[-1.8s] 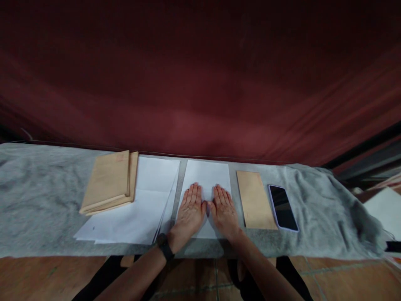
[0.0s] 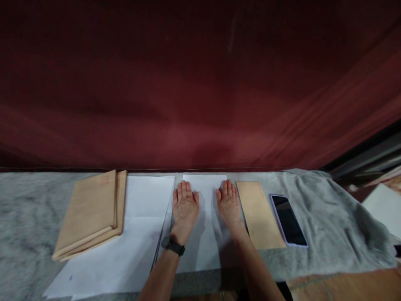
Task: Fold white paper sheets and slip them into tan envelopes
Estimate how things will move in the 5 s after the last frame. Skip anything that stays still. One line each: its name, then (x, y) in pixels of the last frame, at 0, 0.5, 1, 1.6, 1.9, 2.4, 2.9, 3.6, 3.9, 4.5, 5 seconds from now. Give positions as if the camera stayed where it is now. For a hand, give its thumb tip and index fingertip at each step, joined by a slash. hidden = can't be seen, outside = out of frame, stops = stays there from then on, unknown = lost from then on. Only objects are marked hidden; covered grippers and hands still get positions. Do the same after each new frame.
white paper sheet: (206, 217) (206, 217) (206, 217) (206, 217) (206, 217) (206, 217) (206, 217) (206, 217) (208, 212) (206, 200) (207, 207)
left hand: (195, 194)/(188, 183) (202, 193)/(203, 180) (203, 191)/(203, 180) (192, 190)/(184, 181) (195, 197)/(191, 183) (202, 217)/(200, 200) (202, 231)/(199, 211) (183, 267)/(207, 242) (182, 236)/(190, 225) (185, 212)/(182, 204) (185, 216)/(180, 198)
right hand: (218, 192)/(225, 183) (209, 192)/(209, 182) (208, 189)/(210, 180) (216, 191)/(225, 181) (214, 196)/(220, 184) (211, 217)/(212, 202) (220, 223)/(221, 205) (233, 223)/(223, 209) (240, 225)/(224, 213) (233, 209)/(233, 216) (233, 215)/(233, 200)

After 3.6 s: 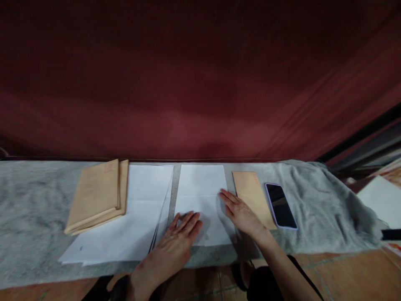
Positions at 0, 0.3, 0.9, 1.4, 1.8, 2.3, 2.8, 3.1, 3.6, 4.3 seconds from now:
white paper sheet: (203, 201) (204, 197) (202, 186) (204, 194) stops
left hand: (180, 244)/(203, 224) (180, 217)/(187, 209) (182, 197)/(180, 190) (182, 201)/(178, 185) (182, 202)/(180, 185) (199, 211)/(202, 196) (198, 214)/(198, 196) (198, 212)/(193, 195) (193, 210)/(185, 195) (204, 204)/(205, 188)
right hand: (228, 208)/(219, 195) (234, 209)/(220, 198) (228, 194)/(227, 202) (228, 201)/(229, 188) (227, 204)/(227, 190) (205, 212)/(205, 194) (205, 215)/(211, 197) (209, 213)/(219, 195) (214, 212)/(222, 195) (201, 200)/(203, 187)

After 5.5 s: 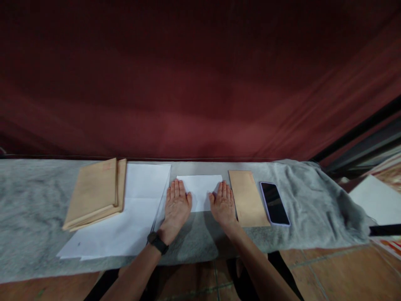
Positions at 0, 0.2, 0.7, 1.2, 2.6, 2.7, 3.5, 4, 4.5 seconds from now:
left hand: (187, 195)/(180, 183) (187, 194)/(181, 181) (199, 192)/(202, 181) (195, 187)/(195, 176) (198, 201)/(200, 185) (199, 205)/(204, 188) (192, 198)/(187, 184) unknown
right hand: (211, 195)/(221, 183) (212, 194)/(222, 183) (199, 187)/(202, 179) (202, 185)/(206, 176) (202, 193)/(205, 181) (199, 195)/(200, 184) (207, 194)/(215, 182) (209, 195)/(218, 183) (198, 206)/(202, 189)

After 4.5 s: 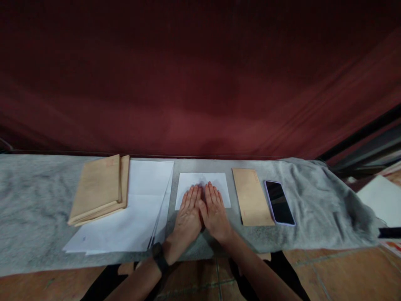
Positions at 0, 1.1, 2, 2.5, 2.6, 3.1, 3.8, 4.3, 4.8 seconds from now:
left hand: (199, 207)/(200, 189) (197, 205)/(191, 189) (195, 202)/(190, 187) (201, 202)/(203, 187) (202, 200)/(202, 187) (198, 197)/(193, 182) (193, 196)/(185, 183) (203, 198)/(204, 185) (204, 193)/(206, 180)
right hand: (201, 203)/(206, 186) (207, 206)/(215, 190) (212, 202)/(221, 186) (208, 197)/(209, 184) (208, 196)/(210, 183) (211, 196)/(217, 182) (214, 196)/(224, 184) (207, 194)/(212, 181) (206, 189)/(209, 179)

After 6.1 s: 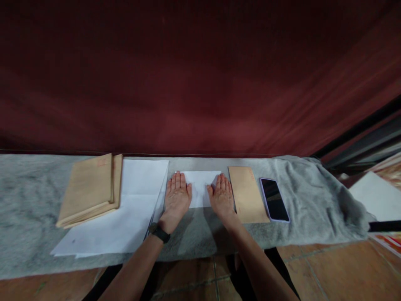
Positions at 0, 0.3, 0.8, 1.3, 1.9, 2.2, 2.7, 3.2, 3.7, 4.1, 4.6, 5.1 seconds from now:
left hand: (188, 186)/(181, 175) (194, 183)/(190, 172) (196, 182)/(196, 171) (193, 181)/(190, 170) (187, 182)/(180, 172) (185, 183)/(178, 173) (195, 190)/(193, 178) (194, 190)/(190, 178) (190, 189)/(183, 177) (191, 191)/(186, 178) (198, 200)/(196, 186) (189, 196)/(185, 182)
right hand: (210, 187)/(219, 176) (207, 183)/(214, 173) (201, 180)/(204, 172) (205, 181)/(210, 171) (211, 181)/(219, 171) (212, 181)/(219, 172) (203, 185)/(206, 174) (203, 187)/(207, 176) (208, 186)/(214, 175) (210, 187)/(216, 175) (205, 193)/(208, 180) (209, 191)/(213, 179)

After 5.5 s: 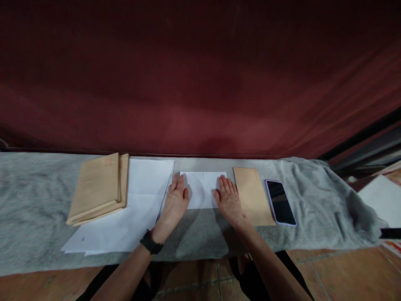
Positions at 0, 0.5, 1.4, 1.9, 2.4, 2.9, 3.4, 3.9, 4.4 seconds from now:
white paper sheet: (203, 190) (202, 189) (199, 178) (200, 186) (204, 183) (207, 181) (206, 184) (205, 186) (204, 187)
left hand: (185, 188)/(182, 175) (186, 185)/(182, 178) (176, 183)/(175, 177) (188, 189)/(186, 180) (189, 188)/(189, 186) (190, 189)/(191, 178) (188, 190)/(190, 179) (191, 191)/(193, 180) (187, 193)/(191, 183)
right hand: (215, 191)/(219, 179) (216, 190)/(218, 178) (215, 192)/(205, 183) (215, 195)/(205, 190) unknown

